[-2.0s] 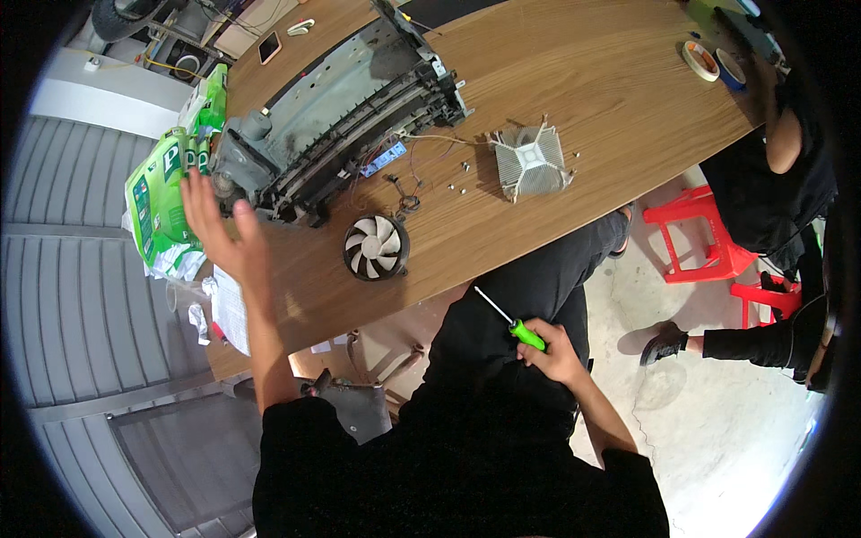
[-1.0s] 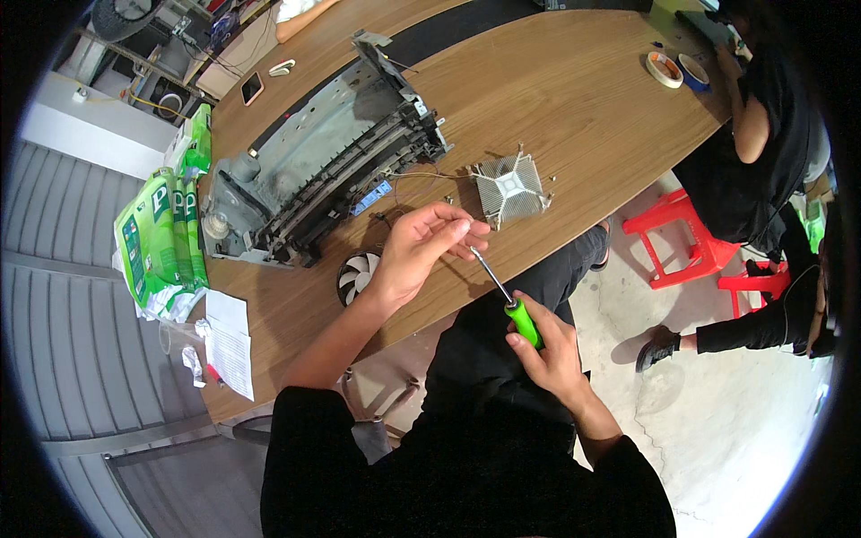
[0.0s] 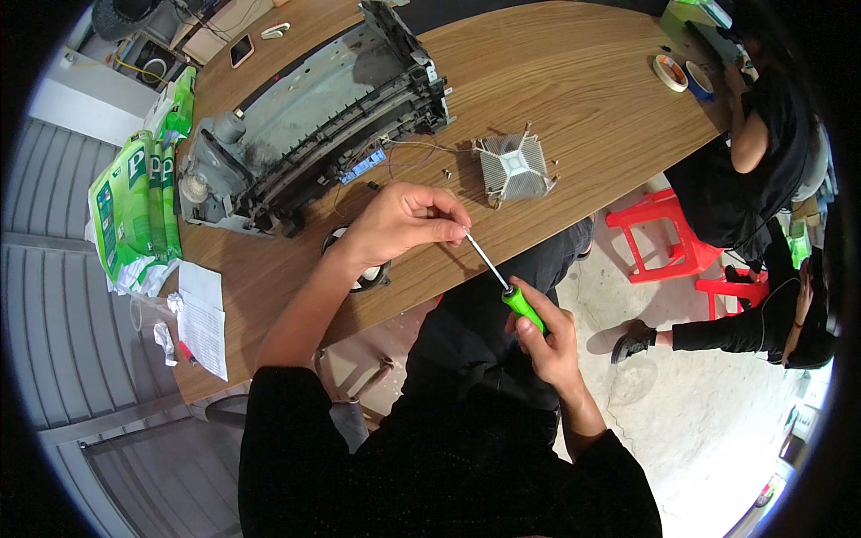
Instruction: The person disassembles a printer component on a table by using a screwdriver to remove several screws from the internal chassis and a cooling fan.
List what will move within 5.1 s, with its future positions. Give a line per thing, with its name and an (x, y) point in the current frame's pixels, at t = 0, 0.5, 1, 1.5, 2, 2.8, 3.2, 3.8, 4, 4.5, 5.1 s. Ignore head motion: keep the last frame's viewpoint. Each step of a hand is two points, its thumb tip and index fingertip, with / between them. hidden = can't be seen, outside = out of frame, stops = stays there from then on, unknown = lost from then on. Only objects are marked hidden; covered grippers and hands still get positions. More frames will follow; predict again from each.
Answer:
green-handled screwdriver: (513, 295) (506, 290) (507, 185) (493, 164) (488, 160) (490, 150) (487, 146) (492, 143) (492, 144) (487, 143) (484, 143)
small silver screw: (465, 231) (460, 228) (452, 106) (435, 98) (436, 96) (447, 101) (446, 95) stops
left hand: (459, 233)/(464, 224) (451, 231)/(454, 224) (441, 104)/(452, 107) (427, 94)/(439, 92) (428, 96)/(443, 93) (448, 109)/(460, 103) (455, 111)/(466, 106) (457, 108)/(467, 103) (456, 113)/(453, 110) (421, 2)/outside outside/(400, 13)
right hand: (518, 317)/(514, 279) (530, 301)/(500, 284) (519, 227)/(537, 199) (502, 201)/(516, 176) (496, 199)/(511, 173) (534, 196)/(546, 166) (517, 193)/(524, 195) (524, 186)/(538, 162) (514, 194)/(536, 160) (505, 189)/(526, 165) (505, 174)/(522, 184)

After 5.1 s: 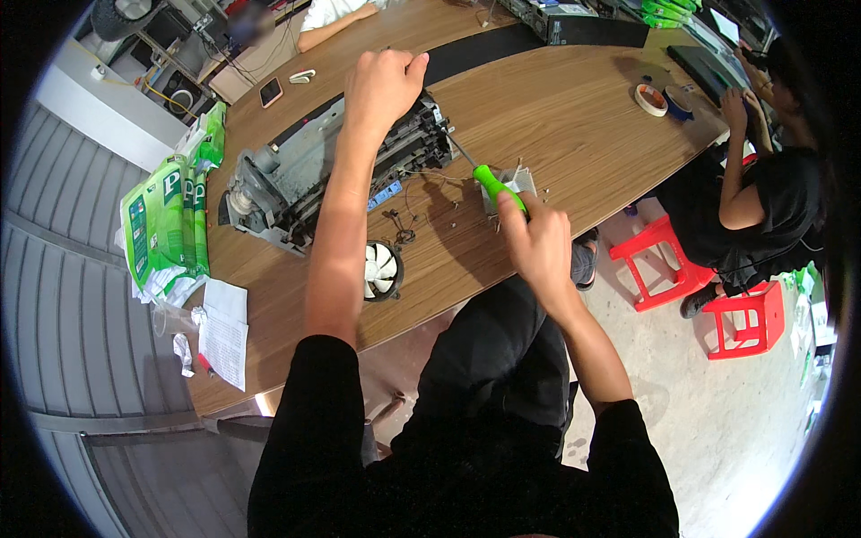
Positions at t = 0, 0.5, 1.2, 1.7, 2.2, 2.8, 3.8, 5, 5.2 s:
green-handled screwdriver: (483, 175) (484, 174) (485, 173) (480, 177) (482, 177) (483, 174) (539, 336) (545, 333) (544, 330)
black cooling fan with white blades: (374, 270) (374, 270) (374, 270) (374, 270) (374, 270) (374, 270) (374, 270) (396, 257) (503, 173)
left hand: (429, 57)/(413, 68) (429, 57)/(416, 69) (422, 62)/(408, 69) (417, 63)/(404, 68) (422, 64)/(408, 71) (422, 63)/(407, 72) (450, 191)/(454, 180) (403, 308)/(397, 216) (509, 227)/(491, 132)
right hand: (500, 199)/(516, 208) (506, 196)/(519, 195) (492, 204)/(515, 198) (491, 208)/(514, 206) (489, 214)/(515, 203) (505, 188)/(503, 218) (502, 334)/(507, 327) stops

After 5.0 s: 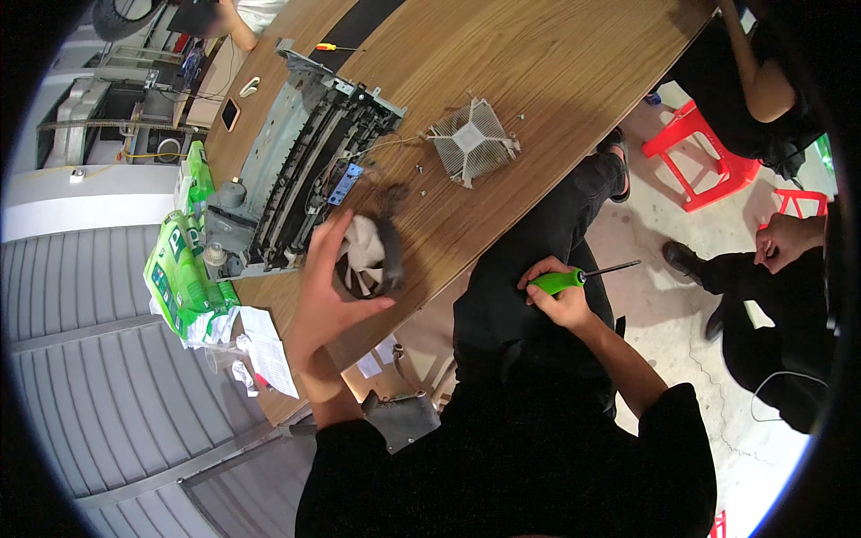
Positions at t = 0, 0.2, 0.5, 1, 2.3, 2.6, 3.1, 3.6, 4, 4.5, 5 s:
green-handled screwdriver: (574, 278) (573, 274) (572, 276) (570, 275) (579, 276) (582, 273) (585, 283) (696, 256) (616, 261) (601, 268) (600, 269)
black cooling fan with white blades: (366, 254) (430, 133) (464, 127) (470, 134) (470, 150) stops
small silver screw: (422, 192) (422, 192) (422, 192) (422, 192) (422, 192) (428, 192) (436, 191) (492, 234) stops
left hand: (394, 301)/(354, 210) (469, 191)/(401, 85) (488, 160)/(435, 92) (500, 173)/(449, 104) (358, 257)/(337, 226) (419, 209)/(419, 197) (431, 197)/(428, 191) (487, 240)/(484, 232) stops
right hand: (528, 288)/(531, 279) (528, 287)/(531, 276) (528, 285)/(531, 275) (527, 287)/(529, 279) (531, 286)/(534, 277) (534, 282)/(536, 274) (542, 286)/(559, 268) (650, 286)/(684, 246) (620, 302)/(657, 264) (612, 299)/(642, 268) (611, 300)/(641, 268)

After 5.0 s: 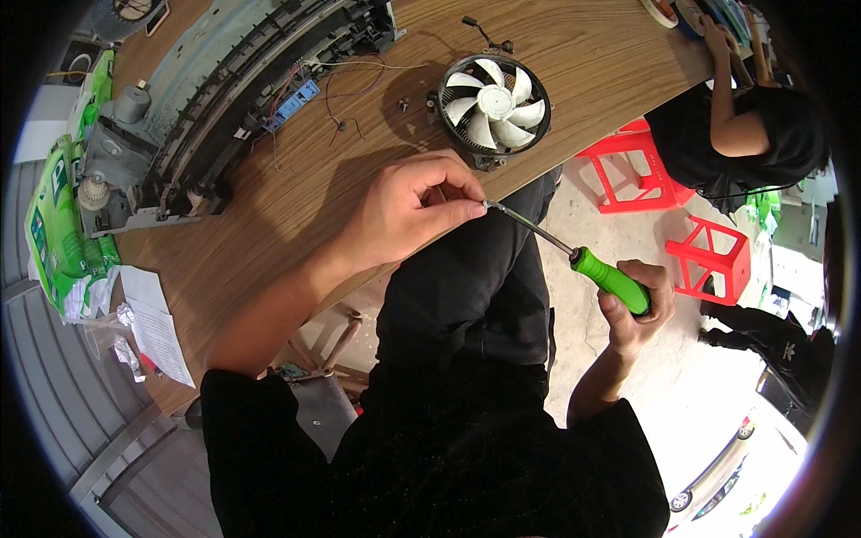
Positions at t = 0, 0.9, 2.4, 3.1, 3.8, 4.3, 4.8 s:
green-handled screwdriver: (585, 262) (581, 262) (626, 222) (596, 199) (565, 149) (574, 83) (549, 123)
small silver screw: (486, 203) (483, 206) (504, 162) (490, 163) (467, 168) hidden hidden
left hand: (475, 212)/(474, 202) (475, 209)/(474, 201) (456, 175)/(458, 160) (471, 160)/(456, 76) (465, 153)/(447, 69) (523, 150)/(520, 85) (543, 163)/(551, 102)
right hand: (598, 296)/(623, 268) (591, 299)/(620, 268) (662, 267)/(651, 210) (597, 231)/(626, 190) (553, 157)/(577, 130) (521, 110)/(574, 86) (587, 84)/outside

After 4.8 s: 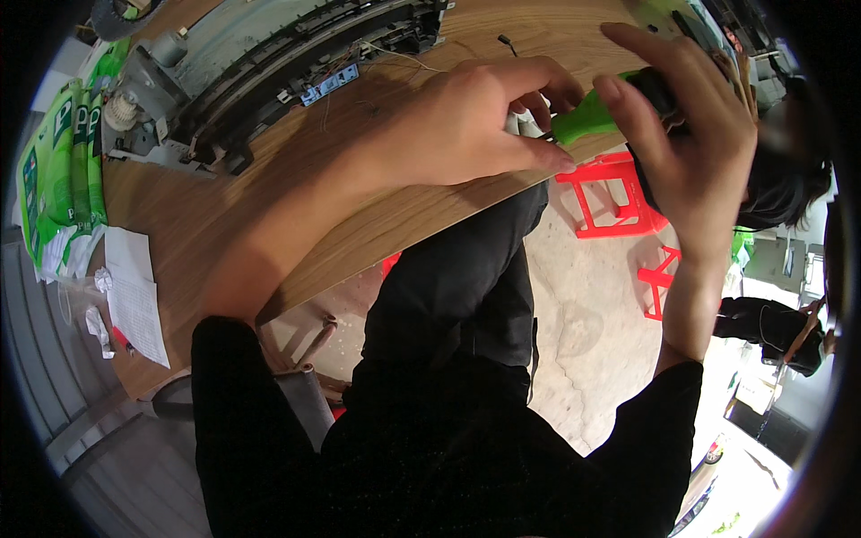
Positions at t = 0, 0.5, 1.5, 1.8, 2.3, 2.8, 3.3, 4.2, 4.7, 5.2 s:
green-handled screwdriver: (581, 120) (569, 111) (589, 113) (657, 165) (567, 130) (551, 168) (587, 169) (580, 204) (568, 208) (565, 211)
black cooling fan with white blades: (533, 113) (533, 113) (533, 113) (533, 113) (515, 99) stops
left hand: (564, 157)/(572, 111) (556, 144)/(563, 98) (450, 79)/(453, 65) (428, 104)/(424, 92) (418, 96)/(413, 87) (450, 91)/(446, 90) (455, 115)/(453, 113) (477, 153)/(480, 149) (480, 148)/(480, 140) (477, 144)/(478, 136)
right hand: (611, 95)/(609, 38) (576, 87)/(617, 61) (597, 101)/(618, 76) (665, 138)/(666, 120) (537, 114)/(557, 103) (522, 149)/(548, 130) (559, 146)/(573, 133) (547, 183)/(559, 175) (538, 191)/(549, 184) (534, 194)/(546, 187)

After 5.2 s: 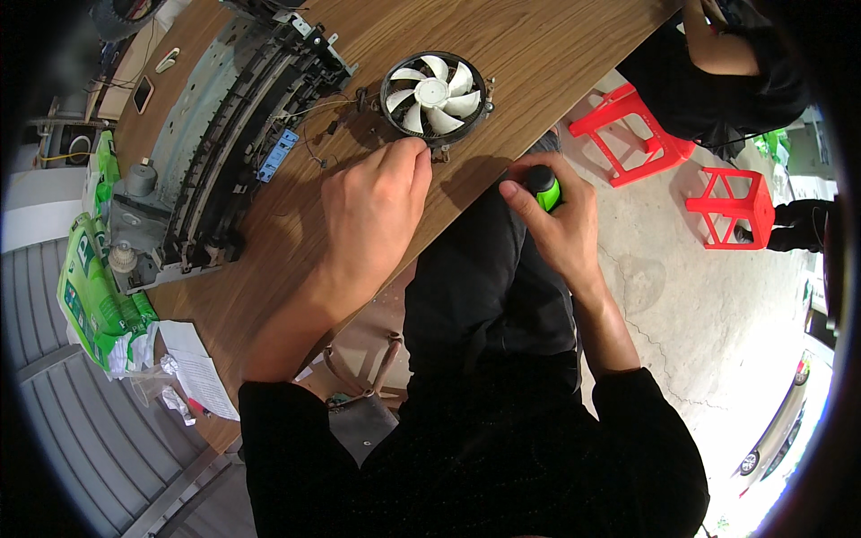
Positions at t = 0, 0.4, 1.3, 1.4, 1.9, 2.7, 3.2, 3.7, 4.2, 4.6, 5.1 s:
green-handled screwdriver: (543, 191) (542, 151) (518, 134) (536, 124) (565, 110) (488, 111) (537, 105) (518, 116) (430, 91) (519, 128) (590, 140)
small silver screw: hidden hidden hidden hidden (464, 151) (466, 150) (474, 148) (470, 145) (473, 141) (475, 137) hidden
left hand: (422, 159)/(418, 151) (432, 161)/(431, 148) (449, 171)/(452, 161) (447, 167)/(453, 155) (458, 157)/(451, 145) (459, 156)/(455, 146) (465, 154)/(458, 140) (463, 155)/(460, 141) (460, 157)/(458, 148) (466, 159)/(467, 143) (467, 154)/(472, 138)
right hand: (501, 186)/(517, 171) (497, 149)/(521, 111) (482, 152)/(501, 73) (499, 136)/(519, 73) (586, 85)/(586, 33) (439, 137)/(499, 51) (513, 67)/(561, 48) (488, 94)/(546, 49) (389, 153)/(411, 70) (467, 153)/(522, 76) (598, 116)/(616, 87)

